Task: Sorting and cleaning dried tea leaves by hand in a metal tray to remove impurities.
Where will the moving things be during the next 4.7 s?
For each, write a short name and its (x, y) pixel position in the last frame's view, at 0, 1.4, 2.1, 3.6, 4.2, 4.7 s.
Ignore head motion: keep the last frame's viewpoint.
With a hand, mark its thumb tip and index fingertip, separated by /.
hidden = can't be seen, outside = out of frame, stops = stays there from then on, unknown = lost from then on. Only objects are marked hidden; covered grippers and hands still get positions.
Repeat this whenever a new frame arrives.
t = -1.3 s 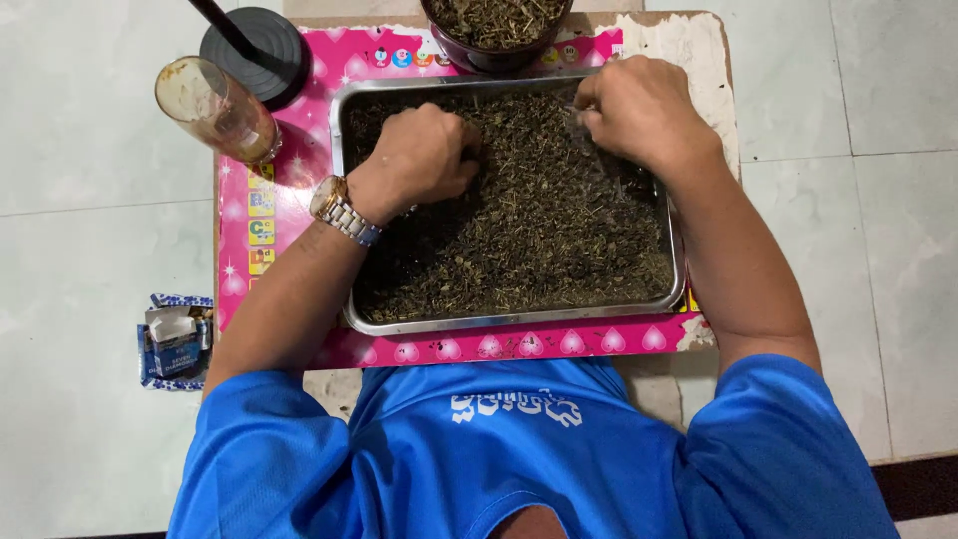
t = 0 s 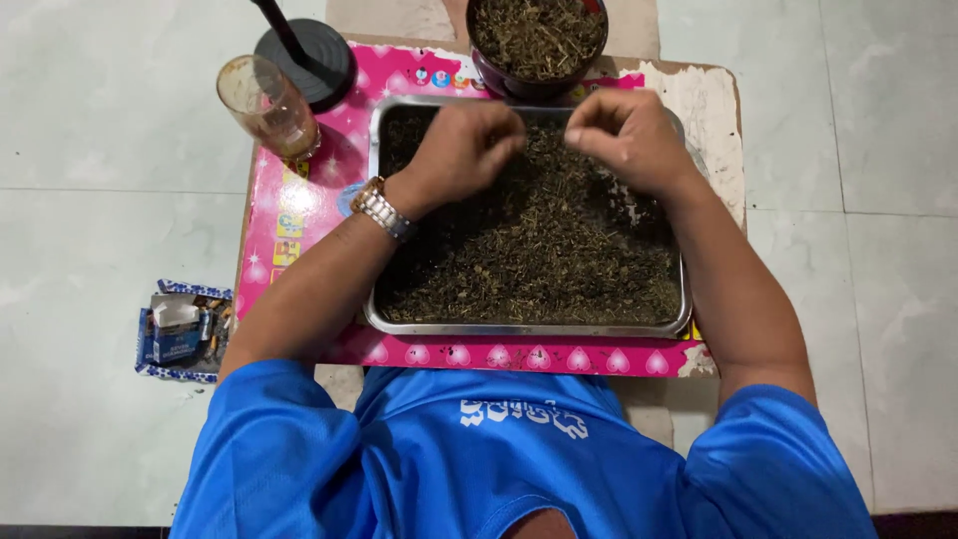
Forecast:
left hand: (517, 140)/(519, 145) (513, 114)/(523, 116) (482, 161)/(488, 153) (481, 153)/(483, 149) (478, 152)/(480, 149) (476, 146)/(477, 145)
right hand: (571, 138)/(574, 144) (553, 163)/(544, 154) (525, 177)/(526, 178) (514, 151)/(514, 143) (515, 152)/(523, 148) (528, 79)/(528, 33)

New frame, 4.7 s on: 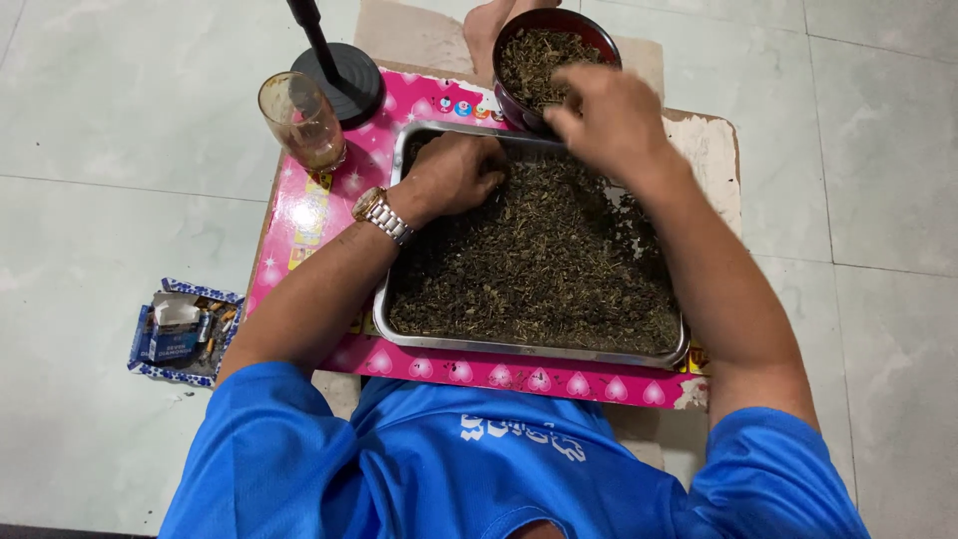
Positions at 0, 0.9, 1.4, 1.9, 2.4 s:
left hand: (493, 175)/(494, 174) (515, 173)/(517, 180) (477, 156)/(486, 152) (481, 166)/(483, 169) (482, 167)/(481, 171)
right hand: (548, 118)/(551, 77) (556, 170)/(552, 170) (523, 185)/(517, 171) (523, 175)/(529, 175) (541, 131)/(545, 132)

